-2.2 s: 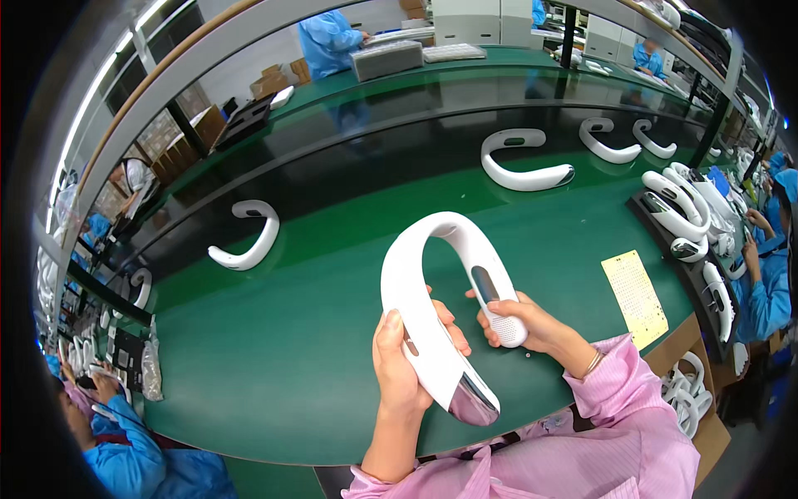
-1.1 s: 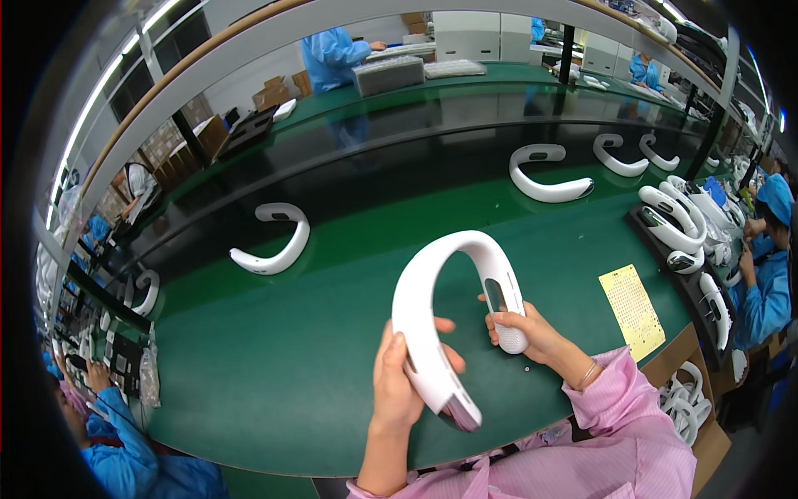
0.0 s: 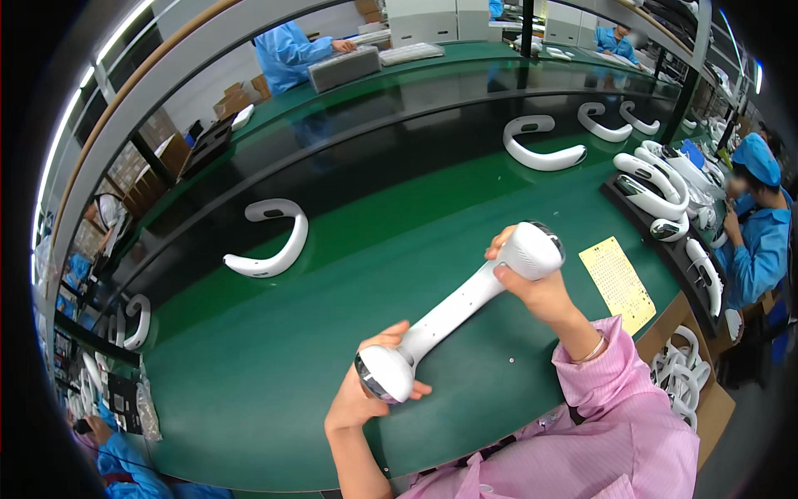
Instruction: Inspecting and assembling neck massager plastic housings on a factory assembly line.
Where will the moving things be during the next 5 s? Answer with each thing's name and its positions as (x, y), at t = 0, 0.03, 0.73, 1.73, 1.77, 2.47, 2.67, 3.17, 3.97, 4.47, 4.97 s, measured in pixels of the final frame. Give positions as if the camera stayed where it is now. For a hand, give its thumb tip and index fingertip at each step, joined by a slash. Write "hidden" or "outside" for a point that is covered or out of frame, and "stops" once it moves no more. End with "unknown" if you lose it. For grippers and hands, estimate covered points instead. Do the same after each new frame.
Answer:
white U-shaped neck massager: (456, 308) (456, 308) (439, 387) (302, 315) (298, 316) (380, 171) (417, 159) stops
white U-shaped neck massager: (298, 235) (298, 235) (298, 235) (298, 235) (298, 235) (298, 235) (298, 235) (405, 258) (331, 279) (320, 290) (346, 286)
left hand: (391, 399)/(400, 336) (407, 413)/(398, 342) (334, 331)/(381, 341) (355, 339)/(355, 334) (354, 340)/(353, 333) (396, 336)/(400, 323) (395, 337)/(400, 327) (375, 347)/(343, 318) (315, 367)/(349, 345) (326, 365)/(350, 327) (382, 376)/(393, 331)
right hand: (493, 277)/(494, 249) (495, 276)/(496, 247) (466, 294)/(467, 282) (446, 399)/(420, 371) (448, 397)/(420, 370) (472, 206)/(446, 181) (400, 240)/(386, 211) (390, 323)/(384, 299) (443, 320)/(437, 317) (434, 325)/(422, 333) (435, 323)/(425, 342)

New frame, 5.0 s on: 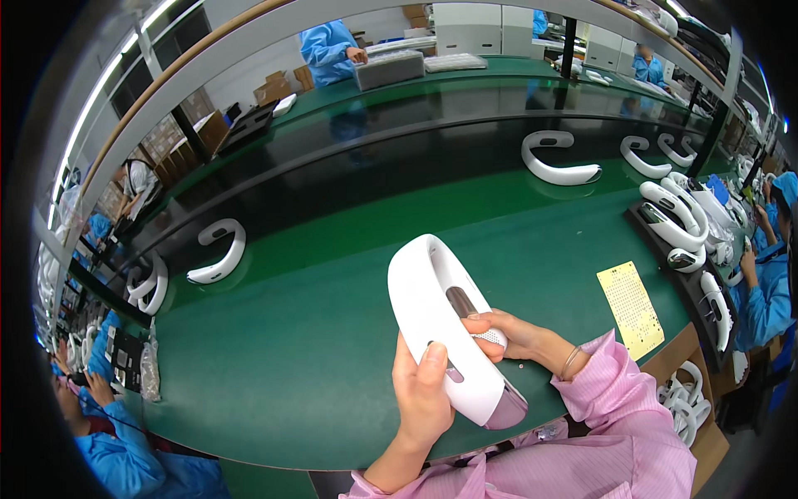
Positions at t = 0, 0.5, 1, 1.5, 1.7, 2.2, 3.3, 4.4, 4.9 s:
white U-shaped neck massager: (418, 253) (429, 251) (399, 244) (481, 247) (494, 285) (475, 364) (335, 281) (414, 154) (414, 154)
white U-shaped neck massager: (237, 248) (237, 248) (237, 248) (237, 248) (237, 248) (237, 248) (237, 248) (237, 248) (294, 254)
left hand: (433, 342)/(441, 307) (430, 351)/(443, 312) (367, 312)/(391, 307) (398, 312)/(427, 312) (392, 343)/(414, 303) (362, 313)/(404, 319) (370, 316)/(366, 304) (370, 317)/(373, 308) (348, 317)/(316, 286)
right hand: (469, 311)/(456, 328) (472, 317)/(448, 323) (514, 296)/(487, 271) (502, 314)/(499, 269) (519, 290)/(528, 265) (527, 261)/(498, 281) (479, 334)/(454, 337) (378, 228)/(357, 203) (365, 285)/(355, 265)

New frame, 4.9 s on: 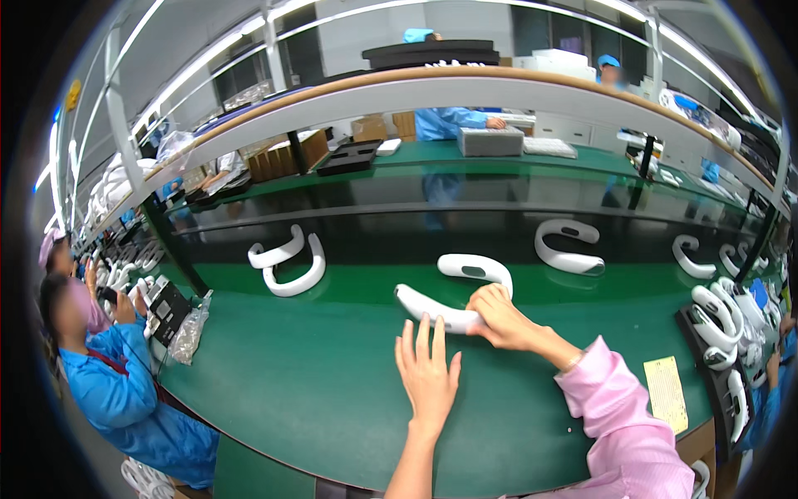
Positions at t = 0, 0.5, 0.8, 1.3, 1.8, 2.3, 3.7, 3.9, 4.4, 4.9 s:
white U-shaped neck massager: (496, 289) (570, 299) (553, 298) (557, 302) (568, 306) (573, 305) (580, 321) (590, 320) (601, 350) (561, 382)
left hand: (453, 358)/(440, 324) (464, 387)/(493, 377) (458, 378)/(486, 372) (501, 370)/(519, 362) (523, 373)/(530, 368) (521, 380)/(528, 371) (489, 370)/(500, 358) (507, 424)/(501, 365) (448, 358)/(475, 376) (450, 356)/(479, 375)
right hand: (469, 335)/(468, 316) (554, 364)/(546, 343) (558, 358)/(540, 368) (544, 363)/(523, 381) (540, 365)/(514, 383) (548, 361)/(520, 375) (579, 363)/(594, 333) (592, 363)/(608, 333) (593, 341)/(567, 353) (563, 360)/(560, 350)

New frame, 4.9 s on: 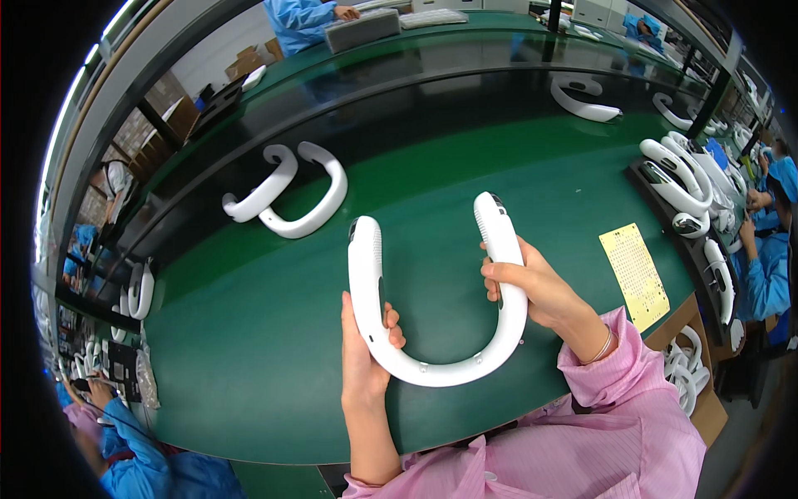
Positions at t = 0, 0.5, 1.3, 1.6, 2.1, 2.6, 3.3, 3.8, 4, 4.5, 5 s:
white U-shaped neck massager: (439, 374) (530, 81) stops
white U-shaped neck massager: (264, 192) (264, 192) (448, 288) (420, 206) (387, 214) (402, 219) (425, 225) (417, 210) (369, 235) (404, 240) (470, 289)
left hand: (340, 296)/(384, 306) (366, 298)/(385, 286) (429, 370)/(379, 315) (332, 361)/(368, 307) (341, 337)/(368, 297) (372, 319)/(409, 279) (427, 338)/(453, 297) (337, 314)/(332, 282) (361, 300)/(351, 288) (387, 309)/(398, 296) (417, 363)/(390, 309)
right hand: (486, 265)/(483, 247) (456, 156)/(451, 164) (467, 318)/(435, 281) (511, 276)/(479, 223) (473, 263)/(455, 266) (467, 272)/(447, 284) (464, 277)/(443, 293) (508, 249)/(486, 236) (500, 281)/(472, 237) (462, 303)/(436, 239) (508, 259)/(517, 226)

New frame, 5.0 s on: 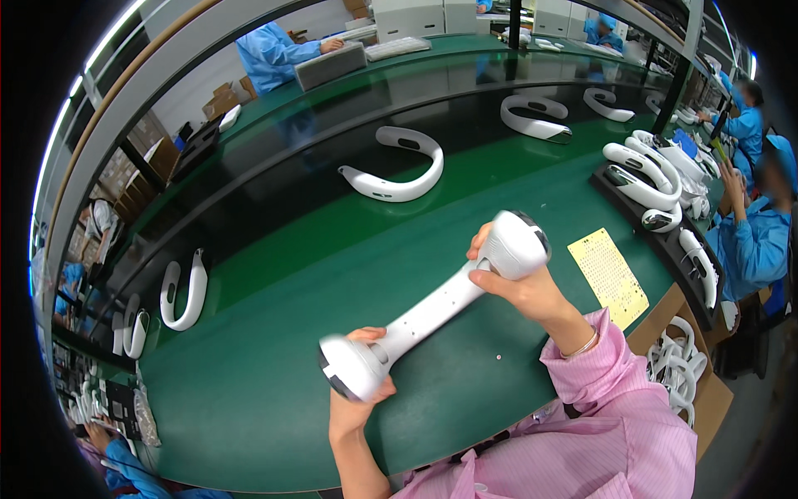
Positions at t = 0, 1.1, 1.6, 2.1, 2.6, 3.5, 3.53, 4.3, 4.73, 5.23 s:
white U-shaped neck massager: (433, 311) (471, 134) stops
white U-shaped neck massager: (423, 185) (472, 161) (458, 273) (405, 226) (403, 228) (417, 246) (420, 244) (333, 297) (416, 297) (444, 375)
left hand: (400, 383)/(371, 336) (355, 338)/(360, 327) (451, 367)/(424, 334) (341, 354)/(374, 320) (352, 338)/(395, 311) (404, 348)/(431, 320) (397, 352)/(424, 321) (367, 328)/(369, 314) (366, 355)/(363, 315) (336, 344)/(372, 348)
right hand: (473, 280)/(478, 249) (451, 182)/(453, 165) (473, 354)/(457, 325) (475, 272)/(455, 282) (467, 279)/(449, 301) (464, 284)/(440, 309) (467, 284)/(442, 306) (450, 354)/(420, 285) (480, 288)/(478, 263) (477, 258)/(463, 271)

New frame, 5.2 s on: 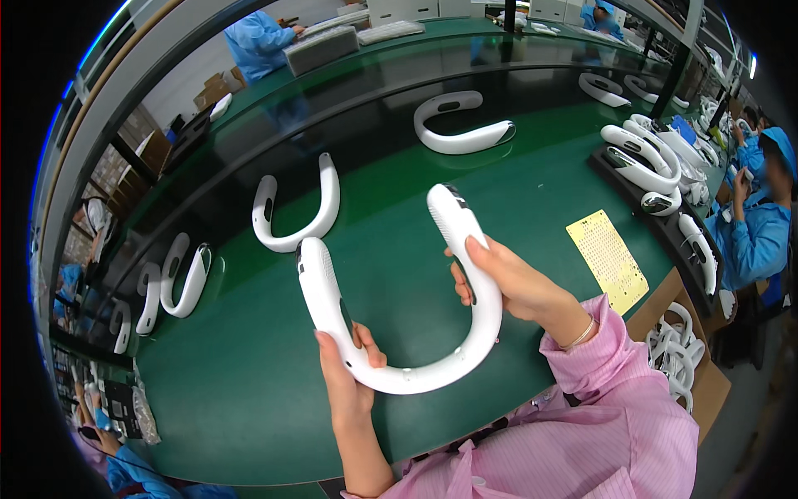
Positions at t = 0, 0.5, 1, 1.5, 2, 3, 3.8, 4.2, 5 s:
white U-shaped neck massager: (418, 379) (373, 340) (337, 126) stops
white U-shaped neck massager: (293, 242) (293, 242) (318, 228) (261, 363) (339, 236) (315, 267) (299, 298) (313, 274) (325, 304)
left hand: (318, 335)/(358, 337) (320, 320)/(354, 304) (348, 330)/(357, 313) (335, 362)/(262, 327) (301, 345)/(343, 324) (324, 340)/(368, 320) (341, 370)/(372, 337) (294, 356)/(298, 326) (302, 356)/(333, 318)
right hand: (466, 243)/(451, 256) (443, 226)/(444, 218) (368, 214)/(359, 188) (428, 244)/(410, 244) (449, 286)/(439, 263) (435, 297)/(419, 290) (420, 311)/(407, 303) (446, 289)/(431, 258) (397, 325)/(379, 288)

